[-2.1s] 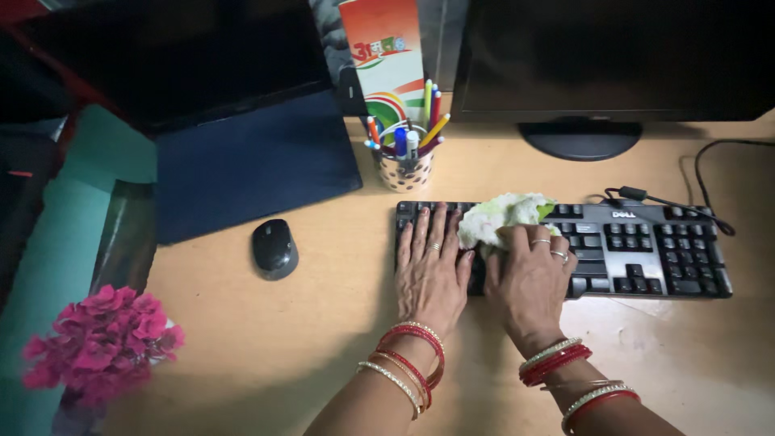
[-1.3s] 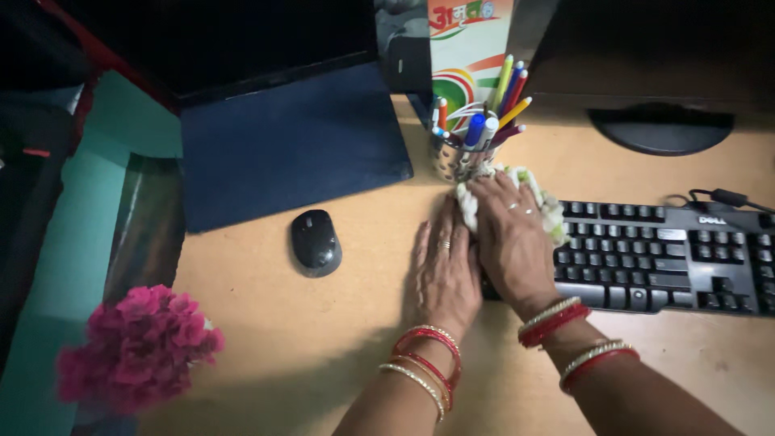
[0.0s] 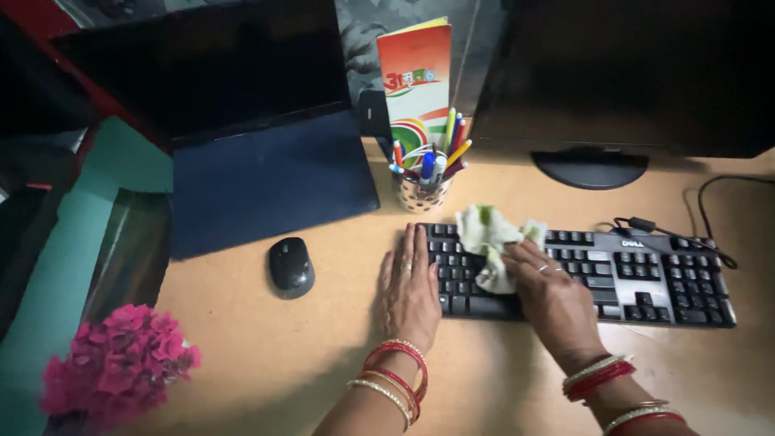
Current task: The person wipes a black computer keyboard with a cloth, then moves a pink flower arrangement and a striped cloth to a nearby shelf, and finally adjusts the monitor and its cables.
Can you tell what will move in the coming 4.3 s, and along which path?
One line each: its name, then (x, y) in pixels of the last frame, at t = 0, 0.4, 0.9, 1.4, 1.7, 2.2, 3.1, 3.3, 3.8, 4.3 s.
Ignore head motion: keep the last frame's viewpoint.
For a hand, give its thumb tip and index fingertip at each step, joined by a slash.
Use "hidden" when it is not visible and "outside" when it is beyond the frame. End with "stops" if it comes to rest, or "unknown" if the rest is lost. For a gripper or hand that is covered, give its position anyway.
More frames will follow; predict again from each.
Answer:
white and green wiping cloth: (496, 242) (599, 242) (559, 272) (645, 255) (645, 262) (644, 282) (654, 288) stops
black computer keyboard: (574, 275) (574, 275) (574, 275) (575, 274) (575, 281) (569, 299) (558, 305) stops
small pot of pink flowers: (119, 361) (119, 361) (119, 361) (119, 361) (119, 361) (119, 361) (119, 361) (118, 377) (109, 364) (157, 360)
left hand: (434, 265)/(418, 226) (439, 262)/(413, 228) (470, 277)/(427, 240) (462, 281)/(421, 240) (465, 288)/(424, 245) (458, 307)/(416, 267) (242, 345)/(132, 432) (184, 366)/(107, 404) (185, 350)/(111, 386) (223, 351)/(163, 363)
right hand: (521, 274)/(505, 258) (621, 279)/(607, 266) (579, 316)/(562, 293) (658, 285)/(693, 265) (658, 299)/(692, 273) (641, 317)/(687, 288) (462, 310)/(472, 263) (411, 314)/(412, 269) (374, 321)/(368, 283) (373, 323)/(365, 287)

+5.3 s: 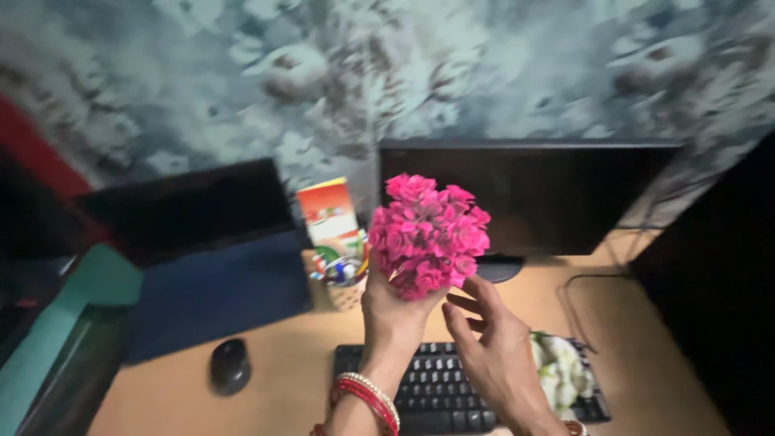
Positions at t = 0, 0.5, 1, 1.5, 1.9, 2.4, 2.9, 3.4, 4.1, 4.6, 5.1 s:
small pot of pink flowers: (429, 236) (772, 117) outside outside outside outside outside outside (528, 230) (489, 259) (499, 256)
brown vase with red and yellow roses: hidden hidden outside outside outside outside outside outside (589, 248) (554, 263) (569, 252)
left hand: (453, 278)/(407, 240) (758, 189)/(676, 157) outside outside outside outside outside (765, 171)/(721, 123) (502, 289)/(480, 264) (473, 316)/(454, 297) (464, 309)/(435, 283)
right hand: (449, 309)/(461, 270) (712, 227)/(727, 196) outside outside outside outside outside outside (548, 271)/(562, 255) (525, 285)/(536, 271) (534, 285)/(548, 278)

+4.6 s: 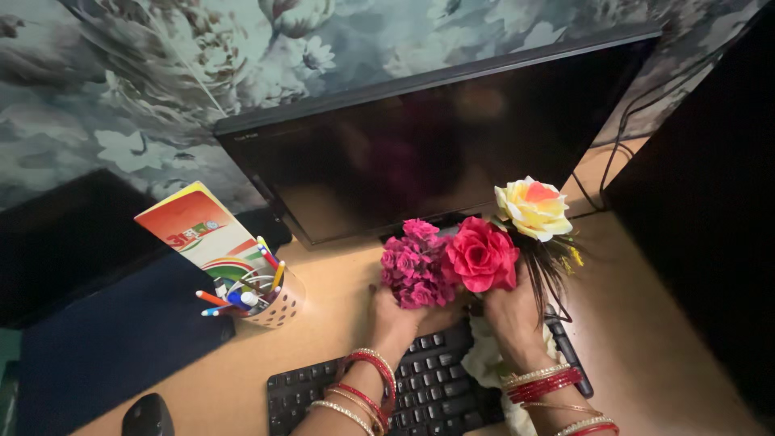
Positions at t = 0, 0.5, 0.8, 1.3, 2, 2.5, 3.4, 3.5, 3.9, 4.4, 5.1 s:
small pot of pink flowers: (418, 264) (422, 273) (453, 276) stops
brown vase with red and yellow roses: (506, 257) (521, 252) (590, 273) stops
left hand: (433, 301)/(410, 279) (421, 297)/(383, 270) (405, 297)/(355, 264) outside outside outside outside outside outside outside outside
right hand: (485, 265)/(497, 241) (494, 265)/(512, 249) (582, 270)/(613, 246) outside unknown

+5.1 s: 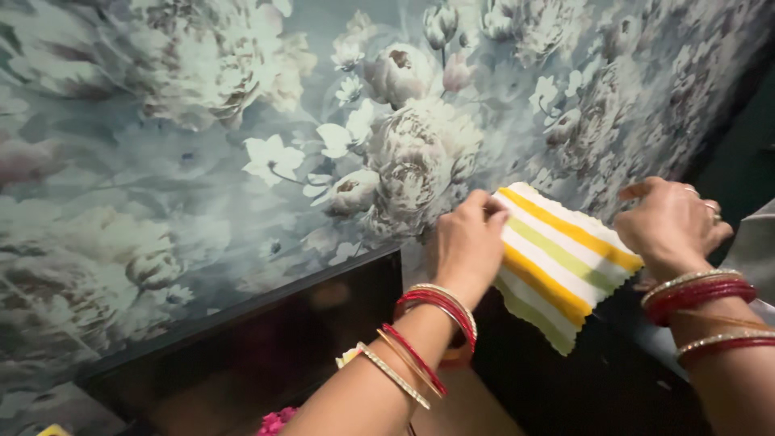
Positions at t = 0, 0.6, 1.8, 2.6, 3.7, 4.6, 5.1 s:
brown vase with red and yellow roses: (349, 358) (349, 358) (349, 358) (349, 358) hidden (400, 396) (400, 395)
yellow, green and white striped cloth: (557, 260) (572, 235) (586, 220) (581, 228) (590, 253) (634, 218) (634, 218)
left hand: (510, 210)/(504, 211) (547, 225)/(526, 210) (594, 246)/(537, 211) (607, 251)/(537, 216) (477, 272)/(462, 261) (407, 435)/(368, 374) (384, 417)/(371, 365)
right hand: (640, 226)/(631, 196) (600, 219)/(591, 204) (588, 237)/(640, 209) (596, 244)/(638, 215) (554, 260)/(562, 238) (408, 433)/(408, 392) (411, 426)/(404, 409)

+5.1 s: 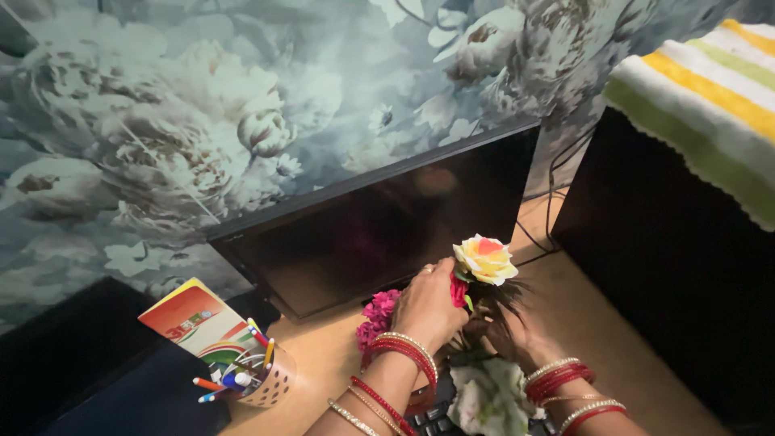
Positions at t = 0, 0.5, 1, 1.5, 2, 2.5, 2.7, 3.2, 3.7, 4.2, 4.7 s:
small pot of pink flowers: (379, 319) (379, 319) (379, 319) (379, 319) (379, 319) (379, 319) (379, 319) (379, 319) (379, 319) (379, 319) (385, 341)
brown vase with red and yellow roses: (477, 294) (522, 238) outside outside outside outside outside outside outside stops
left hand: (461, 313)/(450, 262) (524, 254)/(435, 171) (747, 186)/(685, 120) outside outside outside outside outside (665, 98)/(648, 82) (434, 231)/(426, 222) (392, 302)/(371, 311)
right hand: (479, 322)/(473, 306) (512, 266)/(526, 266) (735, 126)/(738, 107) outside outside outside outside outside outside (497, 258)/(497, 246) (410, 317)/(436, 301)

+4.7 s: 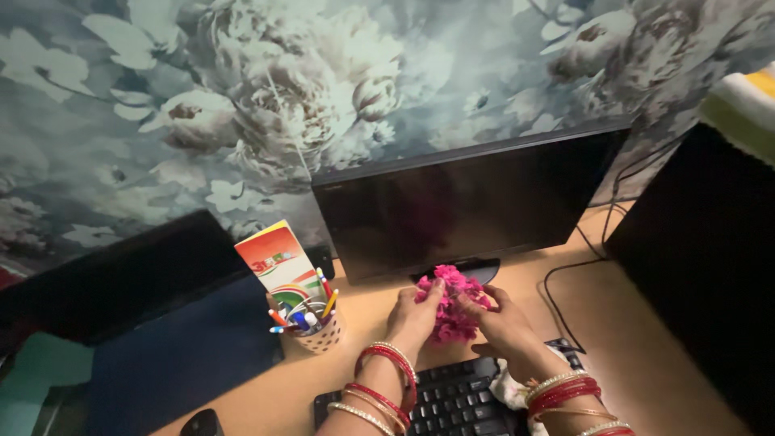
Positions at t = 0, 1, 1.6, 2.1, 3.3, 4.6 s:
small pot of pink flowers: (453, 303) (585, 248) outside (587, 258) outside outside
left hand: (440, 283)/(416, 292) (537, 222)/(521, 240) (618, 302)/(626, 248) (544, 296)/(516, 251) (210, 400)/(165, 378) outside
right hand: (461, 297)/(482, 288) (571, 252)/(566, 252) (746, 238)/(723, 237) (581, 225)/(558, 233) (205, 341)/(193, 371) outside

